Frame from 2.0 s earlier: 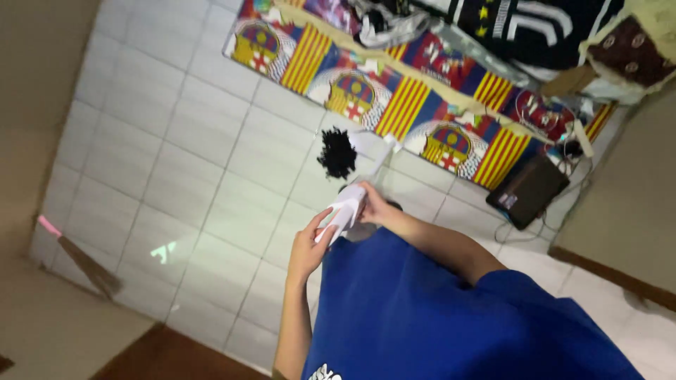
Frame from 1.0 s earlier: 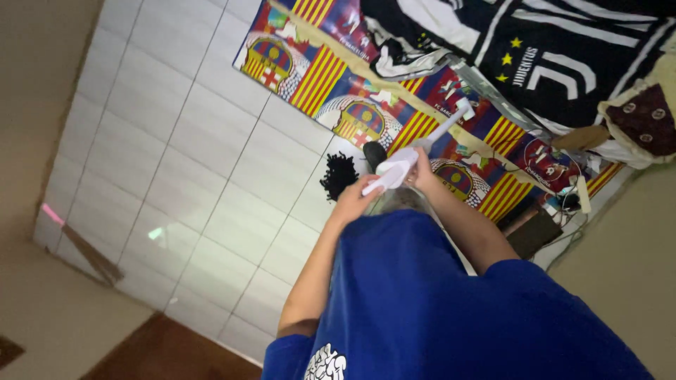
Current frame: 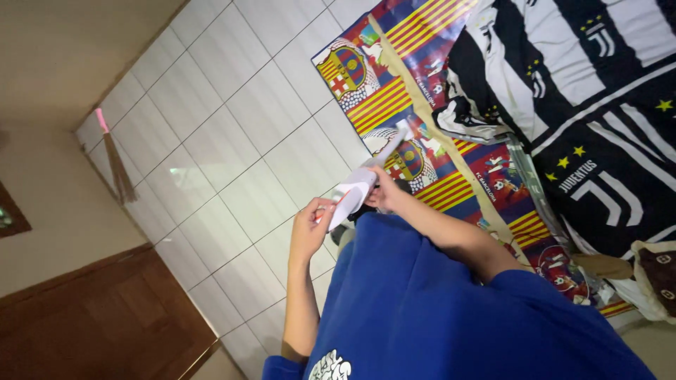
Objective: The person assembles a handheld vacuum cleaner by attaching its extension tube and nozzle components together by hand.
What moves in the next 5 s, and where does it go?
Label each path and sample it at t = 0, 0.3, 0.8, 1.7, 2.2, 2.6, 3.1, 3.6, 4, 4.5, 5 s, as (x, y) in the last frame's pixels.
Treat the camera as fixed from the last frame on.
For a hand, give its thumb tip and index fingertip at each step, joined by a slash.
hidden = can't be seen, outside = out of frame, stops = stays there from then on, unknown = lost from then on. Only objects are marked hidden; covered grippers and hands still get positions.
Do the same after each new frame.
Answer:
white handheld stick vacuum cleaner: (364, 179) (380, 167) (351, 150) (242, 106) (295, 45) outside outside outside outside outside outside
left hand: (333, 206)/(335, 205) (349, 186)/(351, 177) (315, 161)/(321, 158) (185, 120)/(190, 113) (244, 57)/(253, 49) outside outside outside outside outside outside
right hand: (372, 167)/(364, 179) (388, 154)/(376, 165) (364, 138)/(356, 153) (266, 101)/(264, 115) (315, 42)/(311, 57) (311, 3)/(305, 19) outside outside outside outside outside

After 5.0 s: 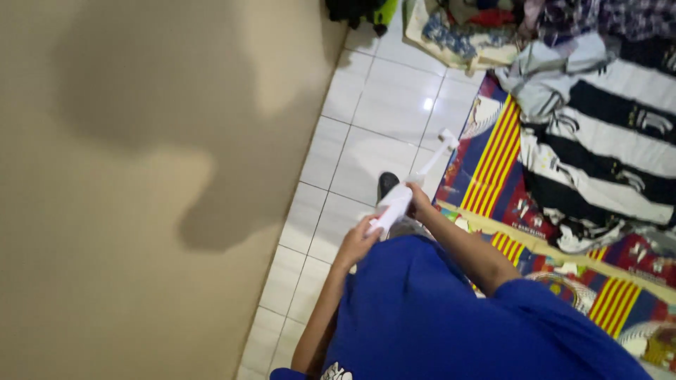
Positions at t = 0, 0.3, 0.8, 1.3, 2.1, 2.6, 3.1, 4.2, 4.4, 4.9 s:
white handheld stick vacuum cleaner: (401, 196) (388, 162) (418, 113) (345, 120) (355, 87) (375, 57) (346, 75) (336, 71) (333, 68) (327, 105)
left hand: (382, 231)/(380, 219) (367, 196)/(363, 177) (401, 159)/(398, 134) (329, 170)/(326, 148) (358, 124)/(363, 108) (380, 93)/(384, 79) (349, 109)/(350, 99) (329, 132)/(331, 128) (320, 132)/(324, 130) (316, 155)/(321, 153)
right hand: (407, 181)/(398, 189) (392, 151)/(389, 163) (419, 114)/(421, 119) (349, 126)/(355, 125) (347, 149)/(354, 139) (361, 114)/(361, 116) (343, 140)/(343, 137) (335, 117)/(342, 118) (332, 111)/(339, 114) (327, 157)/(332, 155)

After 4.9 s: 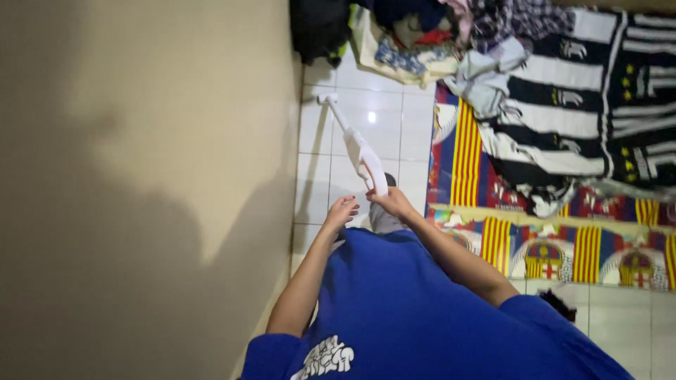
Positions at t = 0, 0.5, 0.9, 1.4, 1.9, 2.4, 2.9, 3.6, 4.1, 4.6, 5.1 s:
white handheld stick vacuum cleaner: (358, 149) (376, 199) (400, 249) (429, 309) (444, 288) (459, 214) (473, 160) (495, 203) (490, 294) (463, 350) outside
left hand: (357, 199)/(356, 195) (366, 209)/(383, 216) (389, 237)/(408, 253) (438, 303)/(436, 304) (453, 289)/(444, 292) (464, 218)/(458, 231) (473, 170)/(469, 190) (513, 238)/(508, 223) (501, 328)/(501, 319) (458, 374)/(460, 361) outside
right hand: (372, 198)/(373, 195) (379, 246)/(374, 240) (401, 291)/(396, 286) (422, 351)/(418, 347) (438, 337)/(433, 332) (454, 265)/(448, 258) (466, 199)/(467, 196) (487, 240)/(486, 234) (475, 325)/(468, 324) (452, 373)/(444, 373) outside

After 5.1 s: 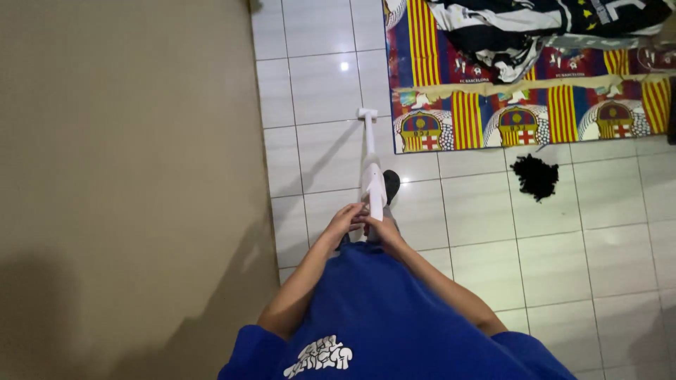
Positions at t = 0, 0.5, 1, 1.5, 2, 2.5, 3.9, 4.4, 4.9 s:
white handheld stick vacuum cleaner: (373, 176) (368, 176) (370, 107) (358, 64) (319, 73) (287, 49) outside outside outside
left hand: (358, 205)/(365, 206) (358, 200)/(365, 201) (359, 142)/(364, 144) (329, 119)/(334, 120) (319, 86)/(332, 99) (292, 56)/(289, 61) outside outside outside
right hand: (365, 218)/(359, 219) (371, 216)/(369, 224) (373, 142)/(372, 147) (364, 100)/(366, 105) (331, 93)/(340, 103) (290, 76)/(297, 89) outside outside outside

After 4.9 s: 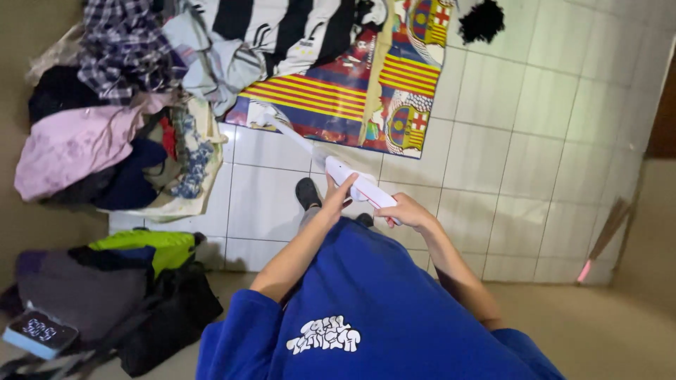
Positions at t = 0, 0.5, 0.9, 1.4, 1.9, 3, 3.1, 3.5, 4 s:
white handheld stick vacuum cleaner: (340, 171) (409, 205) (450, 227) (480, 196) (512, 125) (589, 17) (596, 7) outside outside
left hand: (354, 176)/(330, 167) (419, 211)/(398, 194) (461, 239)/(440, 218) (492, 208)/(474, 183) (523, 138)/(497, 119) (602, 34)/(578, 21) (607, 24)/(584, 11) outside outside
right hand: (376, 214)/(378, 215) (425, 255)/(424, 254) (444, 275)/(441, 279) (474, 244)/(471, 249) (510, 172)/(507, 178) (586, 70)/(582, 68) (593, 62)/(588, 61) (611, 7)/(610, 9) outside

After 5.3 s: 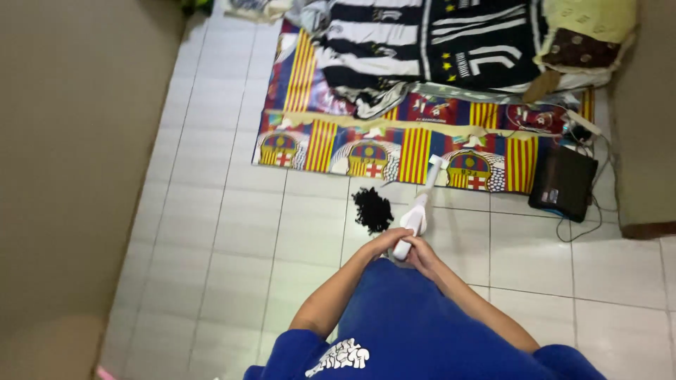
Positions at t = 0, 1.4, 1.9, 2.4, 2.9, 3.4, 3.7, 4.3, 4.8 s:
white handheld stick vacuum cleaner: (415, 216) (490, 189) (551, 100) (525, 21) outside outside outside outside outside
left hand: (410, 231)/(414, 238) (528, 194)/(506, 188) (587, 118)/(565, 125) (546, 19)/(538, 29) outside outside outside outside outside
right hand: (404, 236)/(396, 235) (482, 189)/(457, 204) (552, 103)/(518, 114) (523, 32)/(503, 44) outside outside outside outside outside

